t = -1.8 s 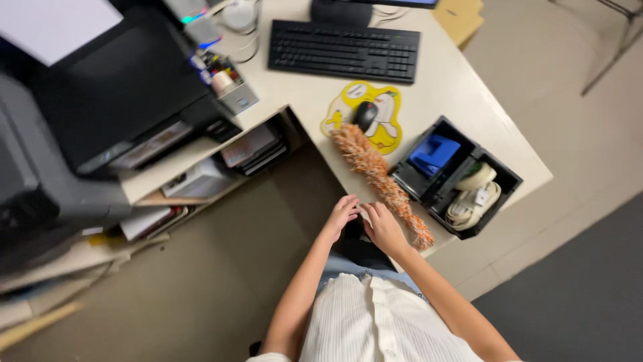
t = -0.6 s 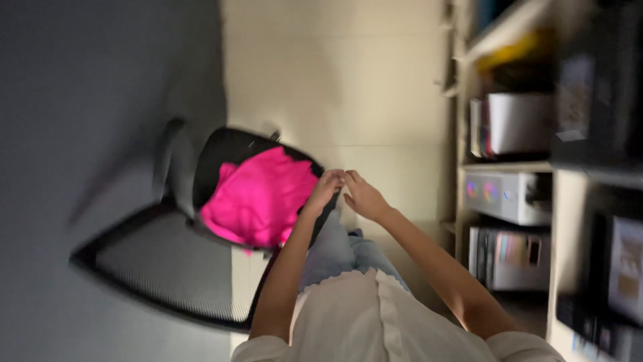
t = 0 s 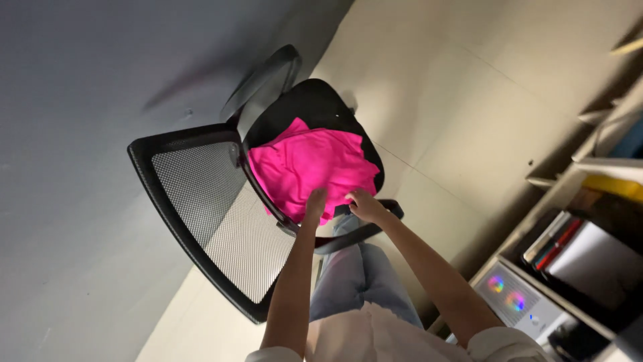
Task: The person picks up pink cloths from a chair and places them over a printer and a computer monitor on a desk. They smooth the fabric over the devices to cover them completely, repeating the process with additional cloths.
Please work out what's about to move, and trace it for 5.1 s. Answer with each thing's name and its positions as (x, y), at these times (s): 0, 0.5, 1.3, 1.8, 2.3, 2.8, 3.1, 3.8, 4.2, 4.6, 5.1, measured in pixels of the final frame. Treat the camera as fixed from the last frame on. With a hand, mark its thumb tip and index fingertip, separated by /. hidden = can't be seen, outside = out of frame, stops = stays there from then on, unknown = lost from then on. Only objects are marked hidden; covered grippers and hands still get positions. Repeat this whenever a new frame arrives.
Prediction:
pink cloth with faint dark lettering: (313, 171) (320, 169) (319, 177) (359, 171) (486, 173) (606, 195) outside (610, 262) outside (640, 297) (630, 346)
left hand: (330, 189)/(331, 182) (334, 189)/(333, 187) (330, 168)/(326, 162) (428, 131)/(433, 121) (589, 170)/(621, 160) (629, 139)/outside outside outside outside outside outside
right hand: (349, 205)/(346, 197) (344, 193)/(339, 188) (344, 148)/(342, 146) (449, 156)/(462, 117) outside outside outside outside outside outside outside

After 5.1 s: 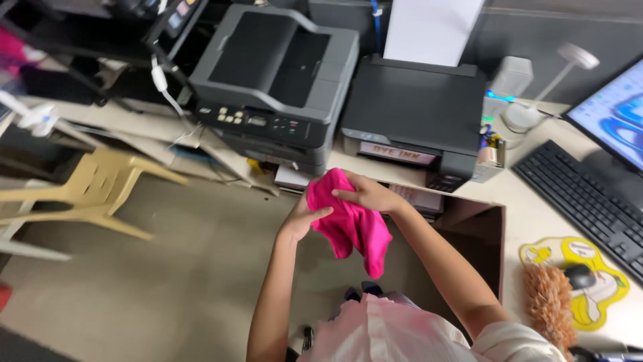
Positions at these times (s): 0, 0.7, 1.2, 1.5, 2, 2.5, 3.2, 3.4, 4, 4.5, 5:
pink cloth with faint dark lettering: (348, 216) (383, 193) (419, 202) (450, 173) (459, 138) (427, 92) (397, 113) (397, 115) (393, 122) (393, 118) (398, 115)
left hand: (332, 211)/(326, 178) (366, 186)/(369, 171) (414, 185)/(421, 175) (426, 175)/(433, 151) (392, 144)/(392, 147) (377, 42)/(375, 39) (352, 48)/(349, 45) (364, 55)/(358, 39) (373, 74)/(363, 61) (370, 74)/(368, 69) (378, 74)/(377, 67)
right hand: (333, 193)/(327, 183) (395, 171)/(401, 163) (449, 184)/(449, 180) (468, 161)/(464, 156) (512, 79)/(513, 72) (505, 31)/(507, 30) (481, 73)/(481, 69) (469, 73)/(472, 63) (422, 91)/(440, 74) (426, 89)/(440, 77) (429, 95)/(435, 80)

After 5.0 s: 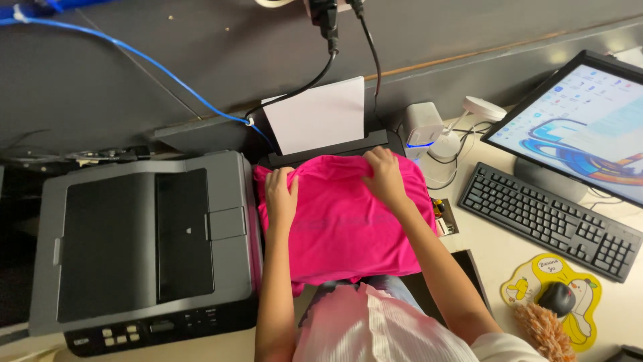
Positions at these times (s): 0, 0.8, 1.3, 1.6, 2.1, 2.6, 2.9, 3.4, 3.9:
pink cloth with faint dark lettering: (342, 219) (307, 312) outside outside outside outside outside outside outside
left hand: (297, 177)/(292, 171) (255, 336)/(252, 331) outside outside outside outside outside outside outside
right hand: (364, 178)/(365, 162) (311, 317)/(293, 287) outside outside outside outside outside outside outside

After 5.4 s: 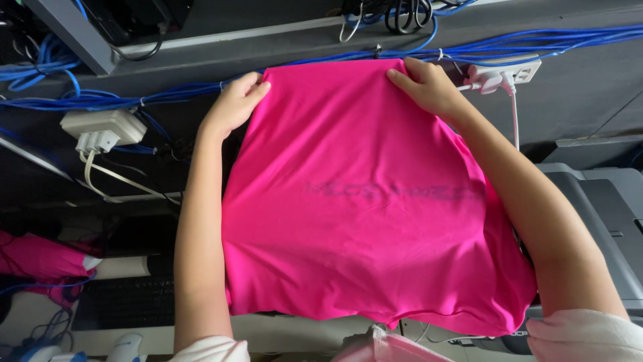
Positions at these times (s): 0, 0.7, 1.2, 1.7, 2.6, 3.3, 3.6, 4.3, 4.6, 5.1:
pink cloth with faint dark lettering: (362, 196) (359, 194) (364, 201) (359, 192) (356, 192) (353, 193) (354, 192) (342, 200) (341, 193) (348, 193)
left hand: (269, 85)/(270, 91) (263, 92)/(255, 97) (369, 108)/(371, 98) (449, 134)/(453, 136) (452, 149)/(452, 133) (457, 157)/(450, 151) (462, 158)/(455, 150) (454, 162)/(442, 151) (458, 152)/(443, 146) (462, 161)/(447, 149)
right hand: (390, 74)/(405, 81) (404, 74)/(408, 70) (463, 153)/(449, 142) (478, 172)/(472, 163) (481, 194)/(476, 182) (480, 236)/(468, 192) (475, 267)/(461, 191) (464, 267)/(467, 198) (472, 265)/(478, 209) (487, 262)/(480, 246)

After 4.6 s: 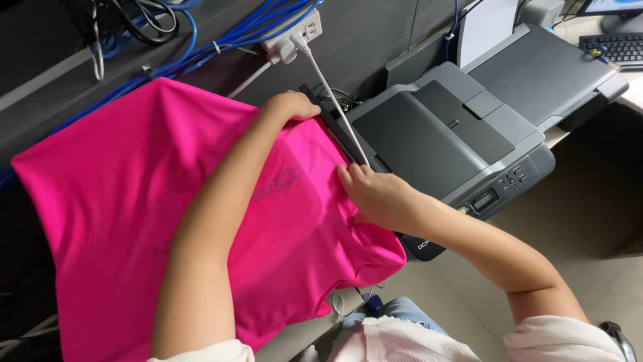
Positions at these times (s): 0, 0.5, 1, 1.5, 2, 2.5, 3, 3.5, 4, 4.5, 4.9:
pink cloth with faint dark lettering: (216, 216) (219, 215) (218, 223) (220, 224) (208, 230) (201, 227) (206, 229) (207, 228) (219, 211) (204, 219) (191, 233)
left hand: (317, 109)/(304, 108) (322, 117)/(306, 111) (307, 106)/(294, 105) (300, 93)/(290, 91) (180, 165)/(170, 156) (143, 196)/(137, 187) (118, 208)/(114, 207) (85, 208)/(86, 203) (40, 219)/(40, 210) (27, 239)/(84, 221) outside
right hand: (362, 217)/(341, 165) (370, 209)/(358, 197) (374, 215)/(361, 192) (342, 197)/(330, 166) (224, 141)/(221, 120) (188, 186)/(178, 161) (190, 170)/(198, 152) (208, 141)/(207, 132) (140, 205)/(129, 191) (76, 273)/(60, 252) (83, 259)/(70, 239)

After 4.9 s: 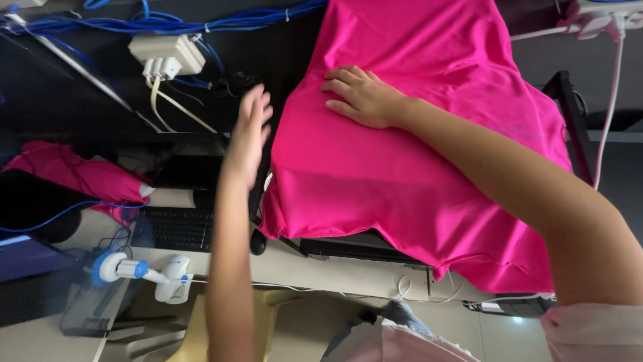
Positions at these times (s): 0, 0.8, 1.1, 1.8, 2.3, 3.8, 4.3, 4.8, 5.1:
pink cloth with faint dark lettering: (412, 141) (415, 150) (419, 144) (421, 136) (428, 140) (423, 133) (419, 132) (424, 129) (425, 126)
left hand: (254, 100)/(260, 87) (295, 188)/(285, 168) (307, 209)/(308, 204) (310, 202)/(300, 189) (357, 230)/(359, 219) (428, 248)/(424, 237) (460, 248)/(456, 236) (522, 257)/(529, 239) (550, 252)/(564, 237)
right hand: (329, 106)/(324, 87) (331, 107)/(327, 87) (350, 186)/(337, 170) (417, 238)/(403, 216) (443, 283)/(438, 266) (539, 270)/(532, 255) (515, 261)/(520, 243) (530, 270)/(540, 249) (534, 277)/(551, 288)

